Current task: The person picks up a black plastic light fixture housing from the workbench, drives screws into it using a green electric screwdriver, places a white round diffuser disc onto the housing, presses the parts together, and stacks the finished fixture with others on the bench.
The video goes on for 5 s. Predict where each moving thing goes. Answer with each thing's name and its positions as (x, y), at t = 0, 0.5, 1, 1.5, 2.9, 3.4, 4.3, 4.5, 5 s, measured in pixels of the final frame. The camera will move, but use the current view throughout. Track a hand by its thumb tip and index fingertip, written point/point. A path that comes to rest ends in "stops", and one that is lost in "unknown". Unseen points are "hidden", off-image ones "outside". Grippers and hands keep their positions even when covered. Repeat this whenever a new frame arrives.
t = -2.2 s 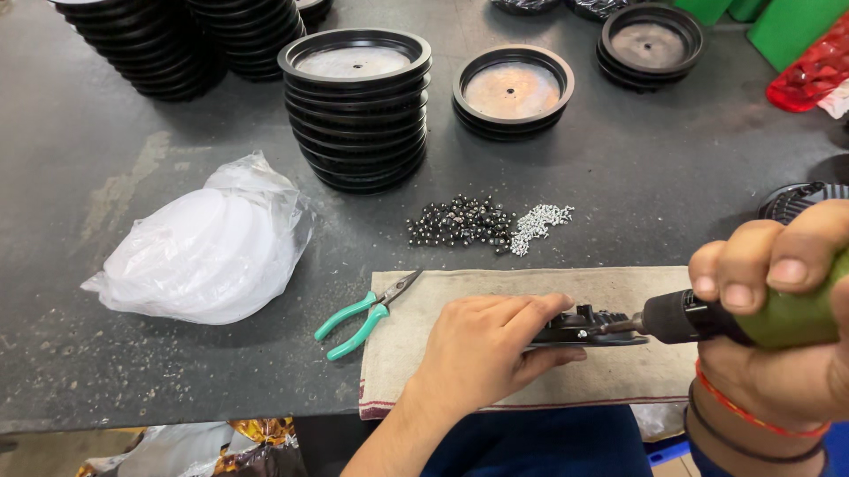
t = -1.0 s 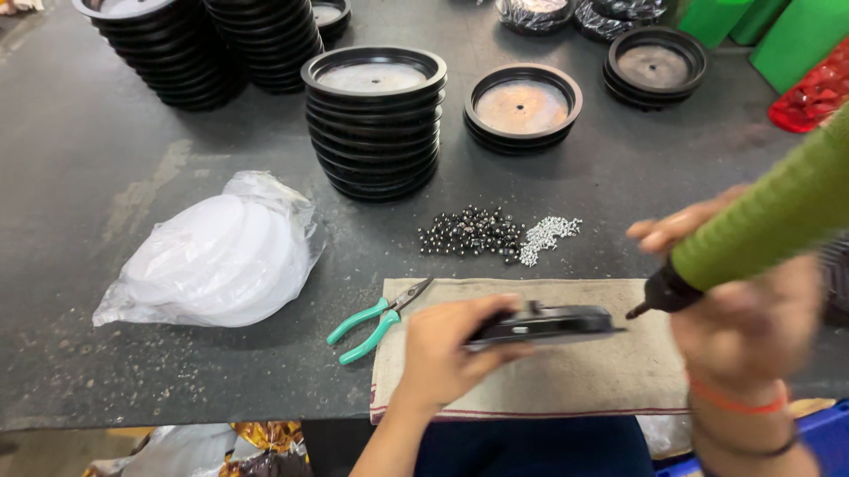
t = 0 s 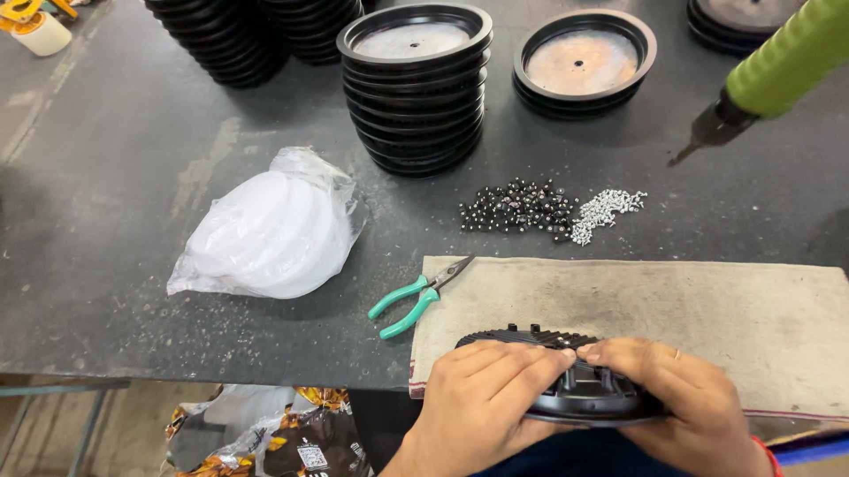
green electric screwdriver: (785, 69) (785, 69) (785, 69) (785, 69) (785, 69) (785, 69) (785, 69) (785, 69) outside
black light fixture with white diffuser: (564, 378) (577, 377) (594, 367) (600, 355) (577, 380) (576, 379) (565, 362) (562, 360) (573, 362)
left hand: (580, 419)/(564, 356) (591, 419)/(570, 355) (598, 396)/(577, 335) (607, 390)/(583, 331) (608, 430)/(586, 359) (607, 427)/(585, 359) (578, 403)/(569, 336) (572, 397)/(566, 333) (579, 399)/(573, 332)
right hand: (603, 408)/(599, 353) (664, 246)/(655, 236) (626, 221)/(629, 214) (659, 345)/(658, 327) (639, 426)/(633, 415) (632, 420)/(634, 406) (637, 413)/(609, 387) (635, 407)/(595, 380) (782, 258)/(816, 230)

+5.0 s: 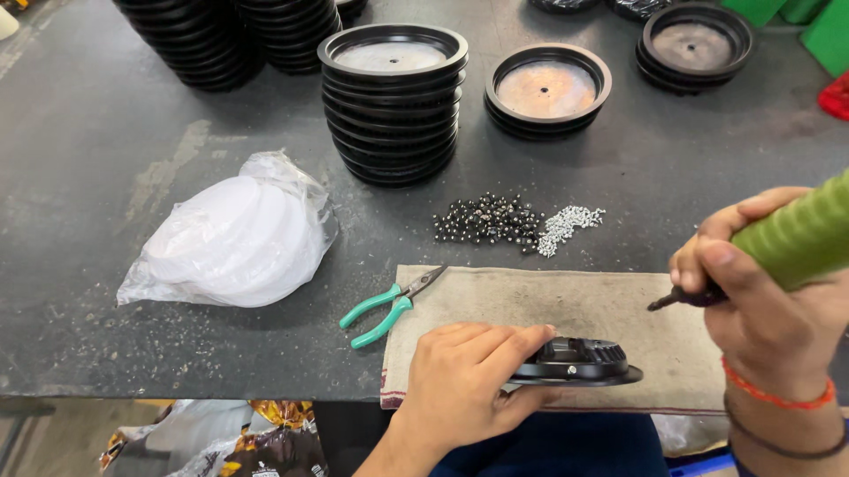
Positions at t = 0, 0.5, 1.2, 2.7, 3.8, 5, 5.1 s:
green electric screwdriver: (789, 241) (796, 321) (782, 297) (771, 274) (653, 297) (828, 0) (828, 0)
black light fixture with white diffuser: (547, 362) (557, 354) (556, 343) (537, 373) (547, 330) (809, 324) outside
left hand: (552, 397)/(546, 333) (573, 385)/(550, 324) (578, 376)/(554, 317) (560, 415)/(533, 348) (568, 353)/(543, 301) (511, 355)/(500, 322) (511, 356)/(503, 331)
right hand: (722, 264)/(747, 241) (806, 352)/(764, 303) (740, 327)/(732, 285) (794, 286)/(751, 266) (672, 294)/(688, 277) outside outside

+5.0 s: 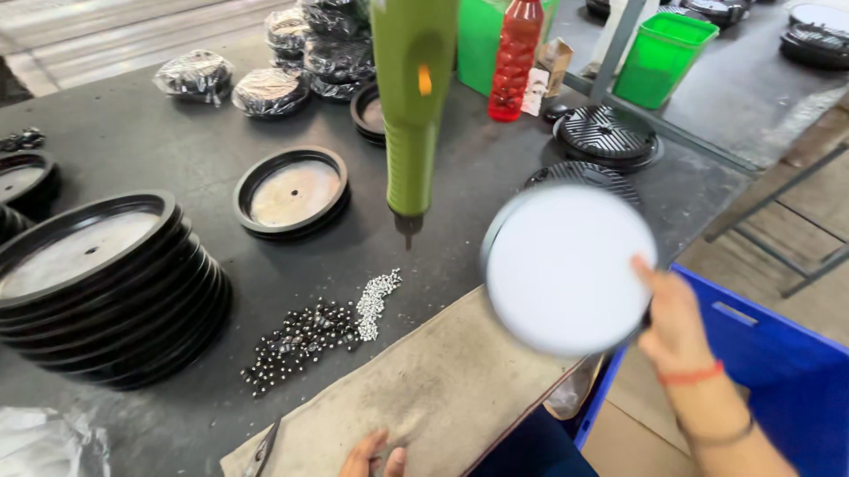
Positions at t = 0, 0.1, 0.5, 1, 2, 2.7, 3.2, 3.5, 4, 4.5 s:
green electric screwdriver: (414, 86) (414, 86) (414, 86) (414, 86) (414, 86) (380, 164) (482, 268) (473, 271) (475, 270) (467, 278)
black light fixture with white diffuser: (570, 270) (600, 202) (603, 183) (603, 182) (603, 182) (603, 182) hidden hidden hidden hidden
black round fixture housing: (291, 188) (291, 188) (291, 188) (291, 188) (278, 152) (426, 430) (417, 412) (405, 411) stops
left hand: (412, 435)/(386, 410) (414, 436)/(393, 417) (410, 447)/(394, 436) (318, 363)/(326, 349) (255, 137)/(244, 126) (379, 360)/(369, 357) (376, 394)/(363, 377) (340, 345)/(336, 327) (349, 356)/(340, 347) (339, 350)/(333, 349)
right hand: (632, 260)/(614, 258) (658, 210)/(638, 202) (639, 186)/(642, 195) (636, 234)/(631, 236) (578, 263)/(580, 282) (329, 179)/(349, 150) (435, 315)/(441, 298) (423, 325)/(428, 302) (421, 329)/(423, 301) (419, 330)/(426, 308)

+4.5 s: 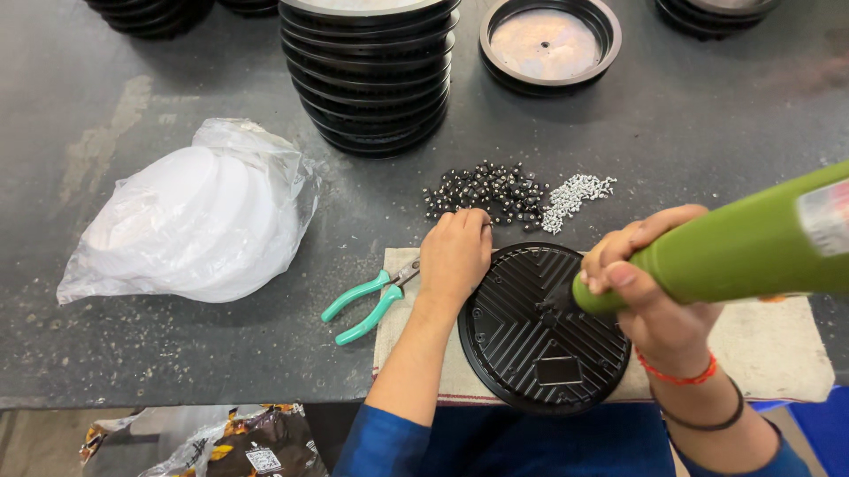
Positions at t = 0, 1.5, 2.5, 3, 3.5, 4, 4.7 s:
green electric screwdriver: (730, 249) (751, 237) (752, 237) (739, 238) (747, 213) (739, 212) (731, 204)
black round fixture housing: (545, 326) (551, 335) (554, 335) (553, 332) (555, 336) (611, 349) (544, 330)
left hand: (488, 229)/(484, 225) (540, 316)/(544, 309) (509, 301)/(526, 292) (507, 300)/(526, 291) (516, 309)/(523, 289) (534, 366)/(532, 319) (247, 175)/(201, 142)
right hand: (619, 267)/(643, 250) (618, 263)/(651, 246) (618, 263)/(647, 244) (620, 263)/(644, 246) (612, 258)/(638, 239) (734, 226)/(739, 206) (656, 255)/(657, 260)

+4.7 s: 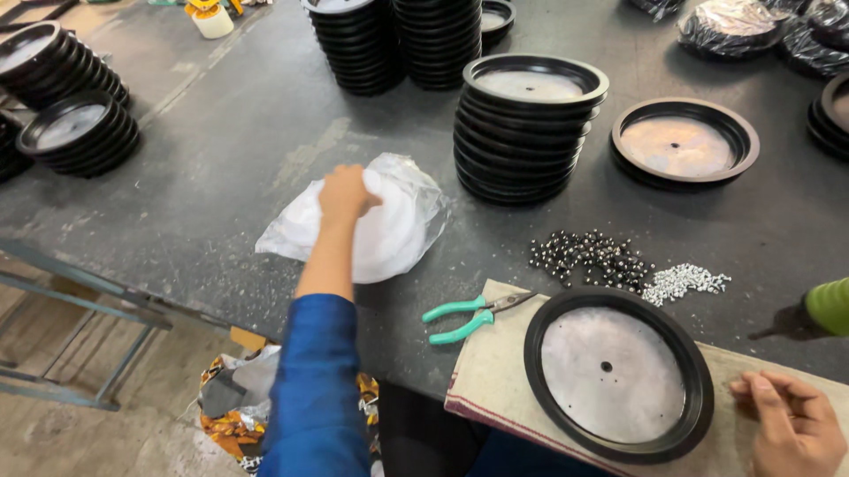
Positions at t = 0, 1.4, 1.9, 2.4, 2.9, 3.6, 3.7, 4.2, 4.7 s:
black round fixture housing: (617, 374) (617, 374) (617, 374) (617, 374) (627, 385) (645, 467) (635, 467) (621, 467) (630, 448)
white round diffuser with rim: hidden (529, 341) (634, 404) (809, 430) (633, 462) outside outside hidden hidden
left hand: (388, 200)/(364, 170) (446, 337)/(445, 319) (605, 451)/(618, 407) (526, 385)/(508, 354) (590, 405)/(588, 367) outside/(614, 461) outside/(598, 456) outside/(574, 465) outside/(645, 448)
right hand: (762, 376)/(763, 382) (645, 423)/(694, 387) outside/(620, 454) outside outside/(731, 465) outside outside outside outside/(691, 457)

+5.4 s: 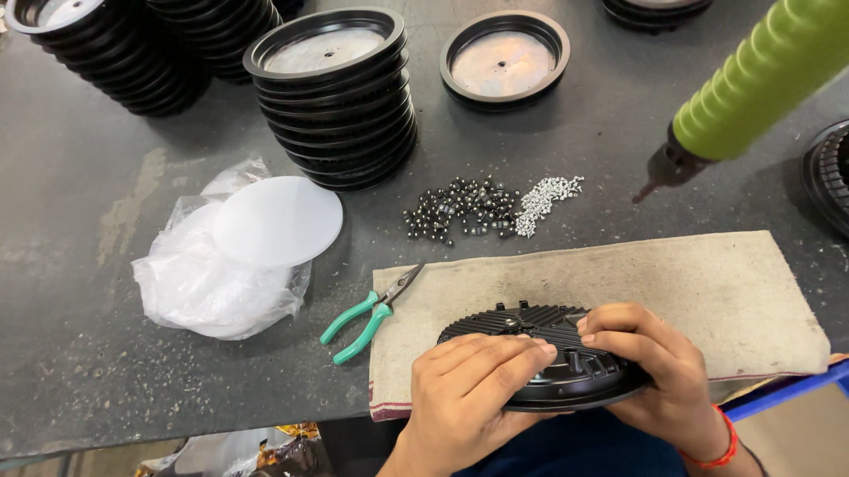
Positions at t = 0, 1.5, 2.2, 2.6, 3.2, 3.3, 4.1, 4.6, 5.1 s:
green electric screwdriver: (756, 82) (756, 82) (756, 82) (756, 82) outside outside outside (831, 303) (829, 277)
black round fixture housing: (547, 358) (559, 344) (544, 336) (566, 333) (494, 322) (490, 324) (563, 328) (572, 326) (581, 320)
left hand: (569, 408)/(544, 350) (573, 388)/(553, 328) (568, 371)/(542, 305) (555, 368)/(539, 300) (483, 343)/(470, 296) (482, 342)/(472, 298) (560, 359)/(532, 303) (592, 355)/(553, 297) (595, 348)/(551, 289)
right hand: (576, 381)/(589, 337) (634, 324)/(620, 305) (609, 358)/(574, 354) (612, 291)/(628, 254) (677, 306)/(681, 207) (638, 302)/(664, 246) outside/(797, 293) (844, 350)/(796, 294) (717, 321)/(733, 253)

